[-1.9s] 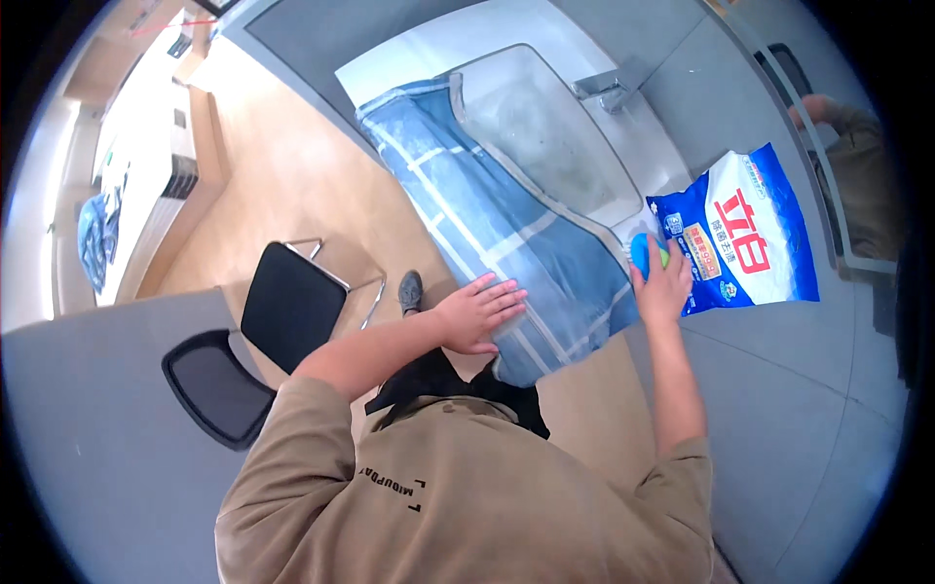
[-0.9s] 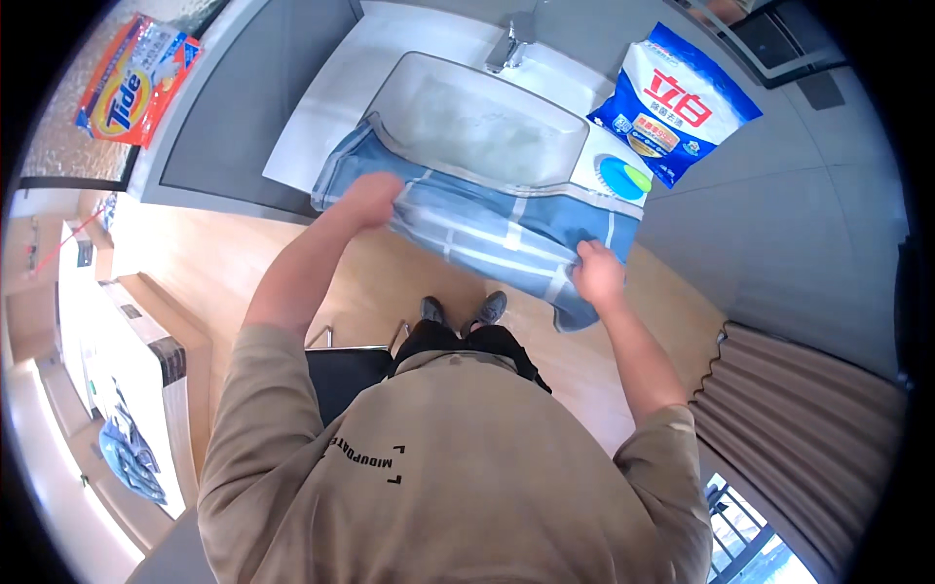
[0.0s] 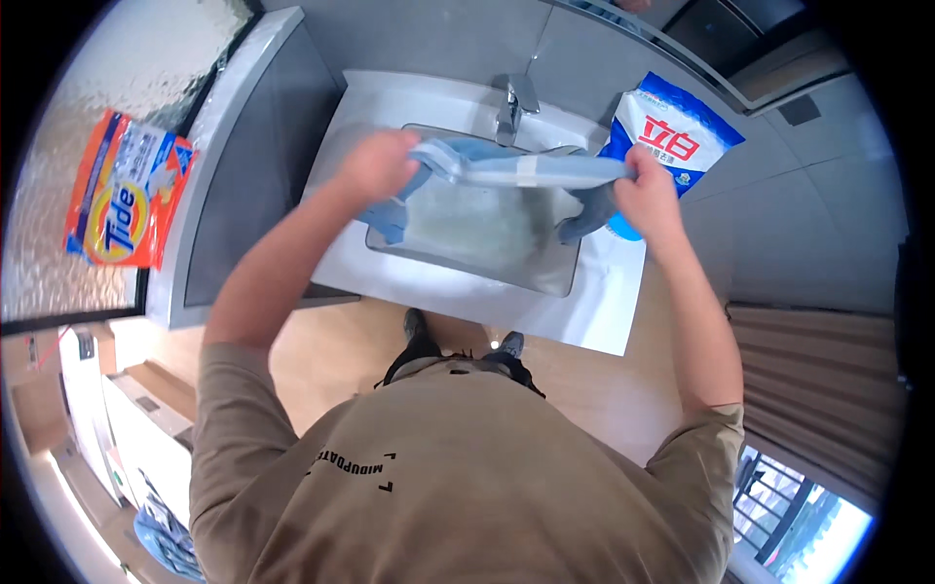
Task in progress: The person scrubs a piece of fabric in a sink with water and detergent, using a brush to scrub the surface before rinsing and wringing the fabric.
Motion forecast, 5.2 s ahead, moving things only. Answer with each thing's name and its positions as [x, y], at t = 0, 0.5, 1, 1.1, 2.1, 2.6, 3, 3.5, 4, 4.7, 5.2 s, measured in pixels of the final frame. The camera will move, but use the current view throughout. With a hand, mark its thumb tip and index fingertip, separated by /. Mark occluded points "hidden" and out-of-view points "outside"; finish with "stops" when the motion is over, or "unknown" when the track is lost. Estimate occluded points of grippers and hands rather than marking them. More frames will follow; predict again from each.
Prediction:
blue fabric with white stripes: [504, 169] [483, 205] [477, 214] [480, 206] [480, 198] [491, 130] [497, 110] [522, 133] [505, 162] [476, 132] [474, 151]
left hand: [413, 168]/[414, 154] [444, 242]/[447, 201] [428, 199]/[435, 188] [430, 195]/[438, 181] [456, 200]/[468, 185] [498, 206]/[482, 125] [499, 155]/[477, 114] [508, 156]/[487, 130] [491, 141]/[488, 132] [471, 188]/[451, 113] [488, 222]/[465, 139]
right hand: [623, 182]/[626, 169] [520, 252]/[520, 207] [522, 239]/[519, 225] [526, 236]/[523, 218] [484, 214]/[486, 197] [490, 99]/[494, 75] [491, 85]/[500, 62] [533, 119]/[532, 92] [531, 214]/[561, 139] [487, 133]/[499, 95] [485, 153]/[494, 118]

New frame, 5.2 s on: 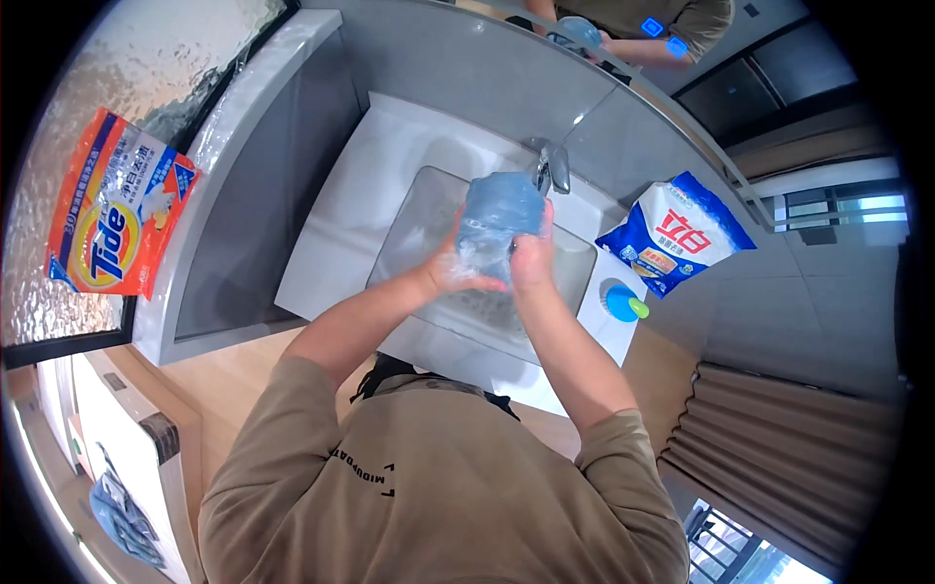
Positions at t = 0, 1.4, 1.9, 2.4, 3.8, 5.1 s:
blue fabric with white stripes: [498, 222] [492, 271] [473, 245] [487, 260] [470, 237] [392, 236]
left hand: [498, 297]/[491, 206] [468, 257]/[487, 238] [482, 226]/[453, 210] [485, 245]/[491, 203] [462, 225]/[453, 180] [375, 207]/[361, 195]
right hand: [510, 230]/[526, 192] [494, 295]/[509, 265] [478, 298]/[494, 254] [489, 294]/[469, 264] [508, 258]/[469, 246] [476, 281]/[489, 271]

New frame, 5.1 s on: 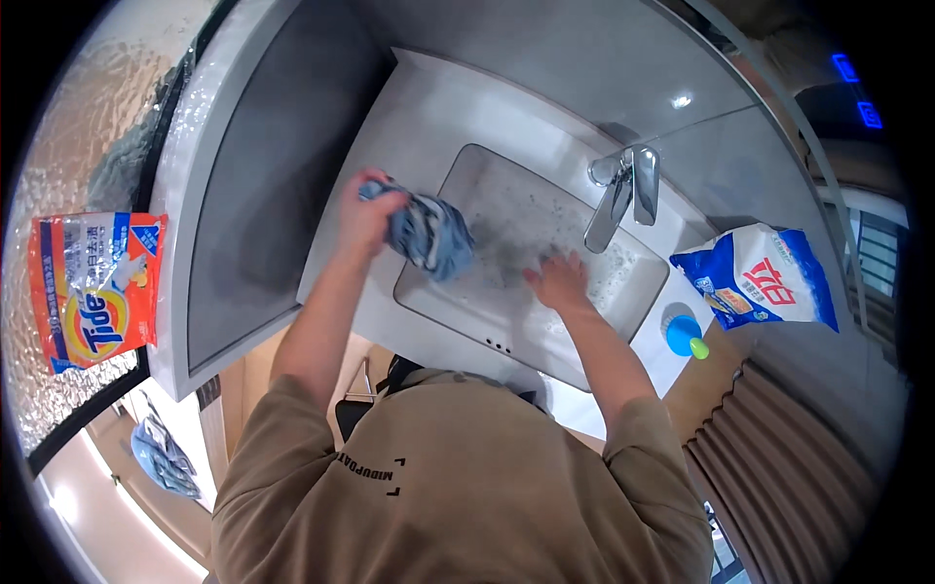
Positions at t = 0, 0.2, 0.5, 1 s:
blue fabric with white stripes: [427, 232] [404, 171] [426, 115] [433, 102]
left hand: [405, 196]/[388, 179] [361, 138]/[348, 132] [374, 89]/[383, 90] [376, 81]/[374, 100]
right hand: [527, 273]/[544, 259] [540, 279]/[549, 277] [544, 268]/[551, 266] [561, 288]/[576, 271]

